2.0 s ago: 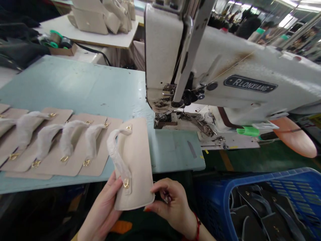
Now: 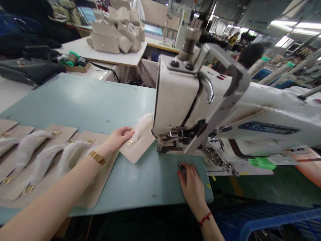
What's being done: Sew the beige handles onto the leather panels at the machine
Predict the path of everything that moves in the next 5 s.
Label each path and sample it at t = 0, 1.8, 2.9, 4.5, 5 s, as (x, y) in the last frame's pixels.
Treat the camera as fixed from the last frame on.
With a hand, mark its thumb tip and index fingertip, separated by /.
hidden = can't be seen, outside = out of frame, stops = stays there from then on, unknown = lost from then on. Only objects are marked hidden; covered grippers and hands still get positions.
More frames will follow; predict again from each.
beige leather panel with wrapped handle: (139, 138) (136, 144) stops
beige leather panel with wrapped handle: (98, 181) hidden (113, 176) (145, 212) (149, 204)
pink thread snips: (182, 170) (189, 166) stops
right hand: (183, 171)/(182, 165) (159, 192)/(143, 195) (114, 207)/(111, 211) outside/(131, 199) (136, 223)/(129, 209)

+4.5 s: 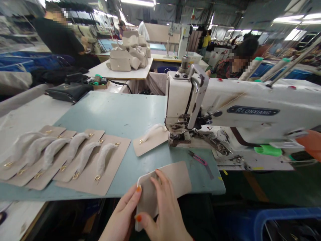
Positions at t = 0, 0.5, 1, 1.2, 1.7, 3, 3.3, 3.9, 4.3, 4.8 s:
beige leather panel with wrapped handle: (163, 187) (165, 182) (160, 194) (161, 194) (158, 191) (156, 187) (156, 188) (160, 190) (160, 194) (162, 199)
left hand: (140, 187)/(145, 181) (154, 196)/(154, 185) (139, 184)/(143, 185) (141, 180)/(146, 179) (140, 176)/(145, 176) (139, 184)/(139, 184) (139, 187)/(138, 187) (144, 189)/(145, 190) (145, 193)/(148, 193) (149, 196)/(154, 193)
right hand: (139, 210)/(152, 177) (156, 196)/(150, 187) (180, 184)/(176, 190) (180, 184)/(176, 184) (181, 181)/(176, 180) (158, 178)/(155, 176) (157, 179)/(154, 177) (155, 182)/(150, 180) (154, 185)/(148, 182) (156, 190)/(150, 188)

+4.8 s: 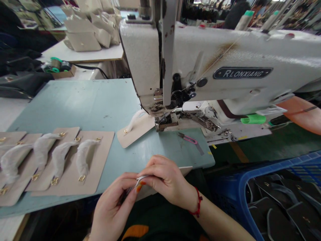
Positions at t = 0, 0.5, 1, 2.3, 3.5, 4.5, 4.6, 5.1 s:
beige leather panel with wrapped handle: (150, 187) (152, 190) (148, 189) (99, 166) (144, 121) (142, 115) (142, 115) (143, 120)
left hand: (137, 187)/(143, 182) (141, 186)/(143, 182) (125, 177)/(130, 174) (127, 181)/(133, 167) (151, 114)/(148, 115) (153, 125)/(152, 129) stops
right hand: (140, 181)/(135, 180) (143, 180)/(143, 182) (156, 165)/(156, 171) (130, 185)/(128, 192) (154, 124)/(153, 136) stops

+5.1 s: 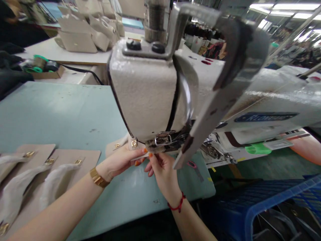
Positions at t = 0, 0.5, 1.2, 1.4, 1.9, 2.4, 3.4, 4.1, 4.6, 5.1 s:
beige leather panel with wrapped handle: (136, 144) (136, 145) (129, 132) (125, 130) (120, 144) (122, 154) (126, 158) (126, 162) stops
pink thread snips: (192, 164) (192, 164) (192, 164) (192, 164) (192, 164) (192, 164) (159, 161) (154, 149) (164, 157) (174, 165)
left hand: (148, 151)/(146, 154) (148, 148)/(143, 154) (146, 147)/(143, 148) (148, 149)/(144, 152) (151, 150)/(149, 154) (151, 154)/(156, 164) (153, 169)/(156, 172) (154, 182)/(157, 185) (124, 188)/(127, 186) (131, 133)/(129, 125)
right hand: (151, 153)/(148, 165) (152, 156)/(147, 162) (153, 171)/(149, 176) (154, 171)/(149, 176) (154, 172)/(150, 178) (153, 175)/(151, 182) (164, 167)/(166, 158) (163, 156)/(157, 144) (159, 155)/(155, 148) (159, 155)/(154, 148)

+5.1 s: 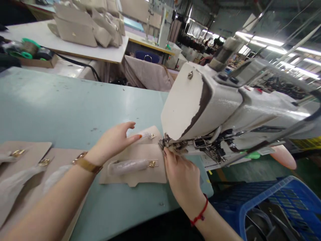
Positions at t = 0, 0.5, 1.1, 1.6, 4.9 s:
beige leather panel with wrapped handle: (145, 136) (139, 114) (146, 135) stops
beige leather panel with wrapped handle: (134, 166) (134, 166) (136, 165) (127, 165) (121, 164)
pink thread snips: (182, 168) (189, 174) (198, 179) stops
left hand: (142, 135)/(138, 127) (136, 110)/(136, 108) (138, 178)/(140, 155) (156, 167)/(159, 151) unknown
right hand: (170, 158)/(165, 151) (189, 177)/(188, 171) (168, 163)/(165, 176) (162, 159)/(162, 172) (165, 165)/(158, 181)

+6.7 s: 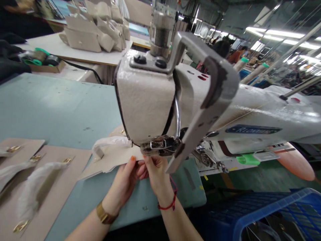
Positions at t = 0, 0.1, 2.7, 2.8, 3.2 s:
beige leather panel with wrapped handle: (113, 158) (113, 158) (113, 186) (111, 187) (125, 207)
left hand: (138, 159)/(143, 170) (143, 155)/(141, 173) unknown
right hand: (144, 154)/(139, 168) (144, 154)/(139, 169) (138, 158)/(131, 164) (137, 159)/(133, 170) (142, 161)/(142, 173)

